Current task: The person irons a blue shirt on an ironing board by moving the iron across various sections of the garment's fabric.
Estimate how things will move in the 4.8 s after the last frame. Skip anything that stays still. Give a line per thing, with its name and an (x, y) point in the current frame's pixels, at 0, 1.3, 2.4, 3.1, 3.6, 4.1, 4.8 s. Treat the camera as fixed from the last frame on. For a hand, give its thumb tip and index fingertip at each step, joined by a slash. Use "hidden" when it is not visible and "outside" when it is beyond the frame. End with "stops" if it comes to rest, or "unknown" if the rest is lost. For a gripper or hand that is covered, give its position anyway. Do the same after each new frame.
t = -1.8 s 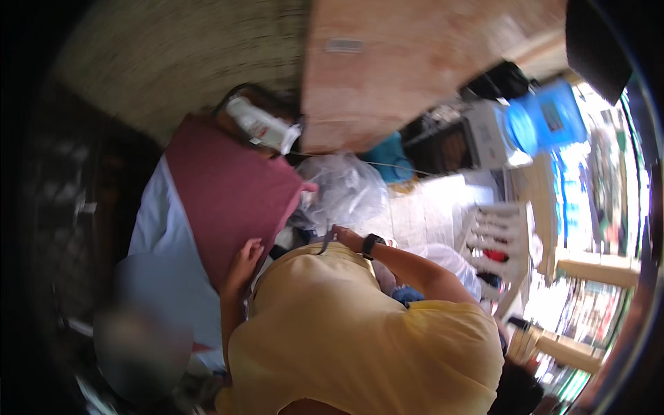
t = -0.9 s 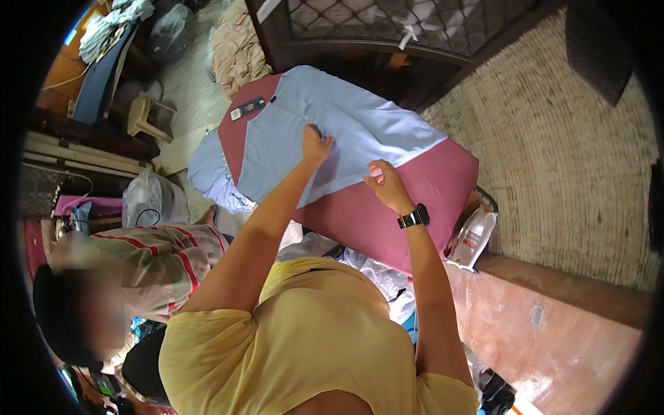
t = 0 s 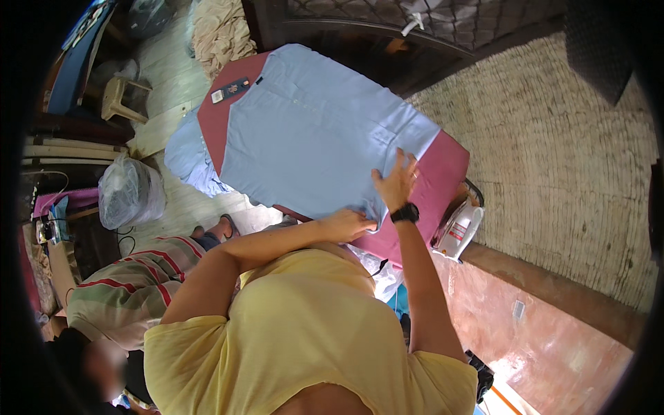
light blue shirt: (316, 135) (323, 134) (336, 147) (341, 155) (340, 150) stops
white clothes iron: (458, 230) (458, 230) (458, 230) (458, 230) (458, 230) (458, 230) (434, 236)
left hand: (364, 234)/(370, 229) (379, 231)/(394, 230) (387, 259)/(398, 257) (373, 275)/(389, 269) (425, 184)/(430, 187) (408, 231)/(425, 212) (313, 179)/(312, 165)
right hand: (384, 172)/(404, 152) (444, 118)/(443, 121) (465, 131)/(465, 119) (402, 221)/(416, 228) (391, 254)/(398, 257) (443, 239)/(461, 246) (429, 227)/(446, 226)

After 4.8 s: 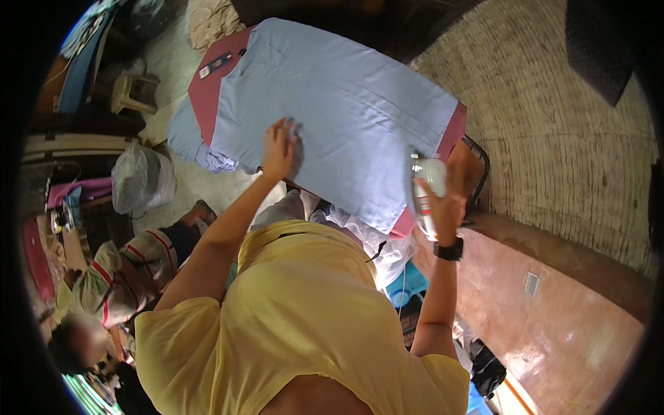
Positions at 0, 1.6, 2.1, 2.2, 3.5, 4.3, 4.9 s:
light blue shirt: (332, 119) (332, 119) (327, 99) (328, 98) (329, 111) (334, 115) (334, 115)
white clothes iron: (427, 193) (340, 166) (260, 98) (259, 99) (316, 153) (318, 123) (404, 163)
left hand: (294, 138)/(292, 124) (234, 101)/(233, 82) (229, 102)/(220, 94) (229, 102)/(220, 95) (230, 111)/(222, 114) (261, 105)/(258, 91) (287, 116)/(287, 96)
right hand: (421, 183)/(442, 184) (320, 169)/(338, 154) (237, 103)/(259, 92) (237, 102)/(258, 91) (294, 155)/(311, 140) (299, 127)/(320, 115) (385, 164)/(407, 156)

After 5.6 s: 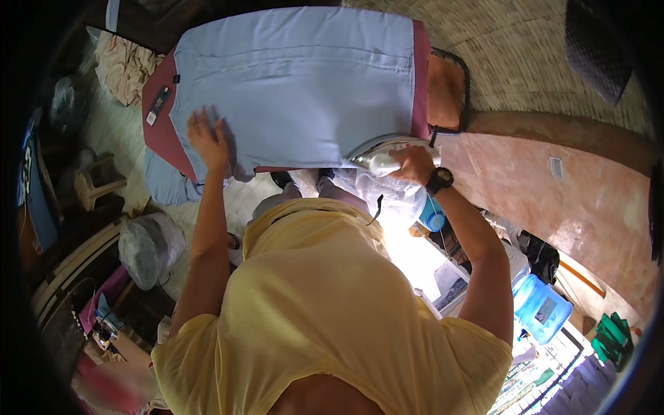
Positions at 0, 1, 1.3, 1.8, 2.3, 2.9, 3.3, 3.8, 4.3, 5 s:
white clothes iron: (389, 158) (206, 118) (253, 113) (400, 103) (373, 66) (407, 73) (374, 72) (287, 59) (262, 42) (222, 51)
left hand: (221, 122)/(201, 113) (184, 148)/(177, 148) (207, 118)/(198, 109) (289, 92)/(283, 70) (300, 86)/(297, 65) unknown
right hand: (384, 174)/(389, 155) (194, 131)/(207, 112) (238, 127)/(250, 104) (387, 91)/(403, 93) (363, 48)/(386, 53) (401, 54)/(420, 62) (359, 62)/(371, 55) (272, 61)/(290, 48) (253, 53)/(266, 34) (215, 57)/(223, 37)

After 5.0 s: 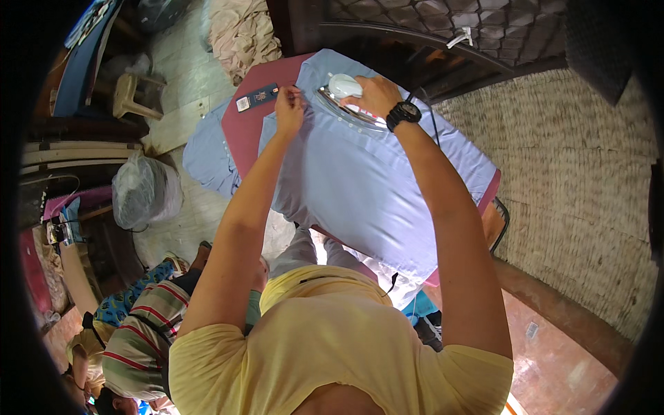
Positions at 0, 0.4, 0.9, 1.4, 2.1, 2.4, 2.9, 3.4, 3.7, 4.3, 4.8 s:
white clothes iron: (351, 100) (403, 145) (393, 149) (443, 199) (455, 201) (467, 216) (486, 241) (483, 234) (480, 240) (478, 239) (484, 246)
left hand: (300, 99)/(299, 93) (346, 129)/(352, 111) (348, 134)/(353, 112) (388, 158)/(398, 138) unknown
right hand: (343, 102)/(357, 86) (391, 145)/(406, 136) (386, 143)/(404, 138) (436, 196)/(451, 188) (458, 192)/(469, 199) (473, 202)/(481, 214) (492, 226)/(497, 234) (490, 222)/(498, 229) (490, 229)/(501, 232) (488, 221)/(505, 219) (491, 230)/(510, 236)

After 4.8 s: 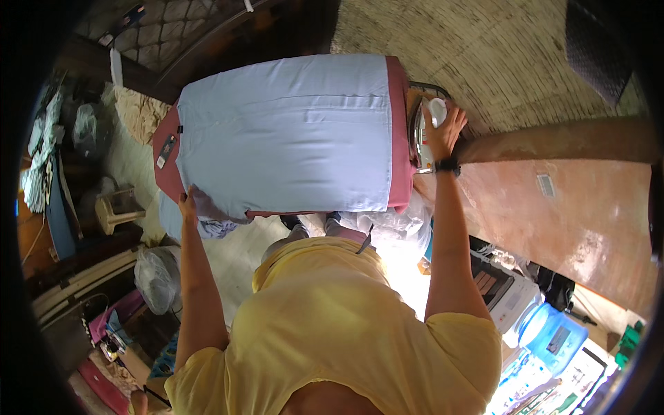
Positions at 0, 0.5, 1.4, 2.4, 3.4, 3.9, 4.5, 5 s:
light blue shirt: (285, 137) (279, 139) (279, 153) (280, 144) (280, 144) (280, 152) (270, 155) (266, 157)
white clothes iron: (430, 133) (435, 131) (435, 131) (435, 131) (347, 109) (331, 100) (272, 104) (256, 120)
left hand: (191, 186)/(190, 191) (190, 200)/(189, 203) (180, 168)/(173, 169) (246, 90)/(239, 89) (227, 124)/(219, 114) (193, 147)/(185, 147) (193, 156)/(192, 151) (193, 159)/(192, 143)
right hand: (423, 112)/(447, 104) (396, 172)/(402, 171) (385, 117)/(392, 106) (415, 94)/(426, 85) (337, 112)/(352, 96) (321, 102)/(338, 88) (265, 114)/(280, 96) (249, 131)/(264, 113)

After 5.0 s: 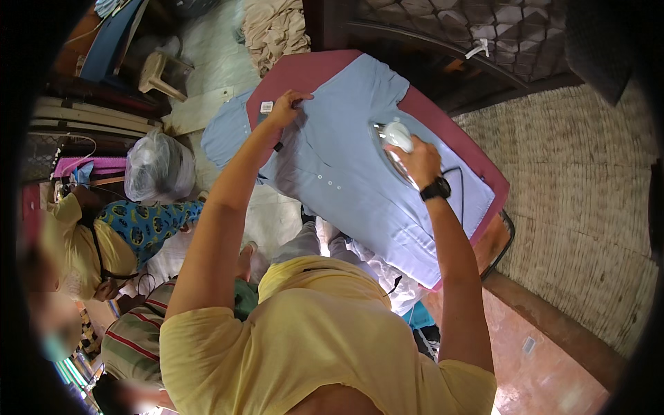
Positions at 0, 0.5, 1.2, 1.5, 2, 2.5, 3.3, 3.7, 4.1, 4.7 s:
light blue shirt: (368, 174) (360, 172) (365, 182) (368, 183) (380, 177) (374, 177) (386, 181) stops
white clothes iron: (399, 148) (321, 112) (336, 139) (335, 147) (478, 210) (436, 200) (427, 216) (472, 242) (484, 216) (469, 226)
left hand: (298, 111)/(311, 99) (281, 110)/(282, 105) (291, 115)/(288, 114) (290, 116)/(287, 113) (349, 109)/(345, 93) (302, 106)/(296, 97) (379, 164)/(386, 143) unknown
right hand: (386, 151)/(405, 146) (311, 112)/(334, 103) (327, 143)/(347, 132) (330, 149)/(349, 140) (471, 205)/(486, 206) (423, 207)/(439, 194) (420, 226)/(435, 211) (465, 235)/(475, 234) (484, 203)/(491, 215) (463, 219)/(474, 219)

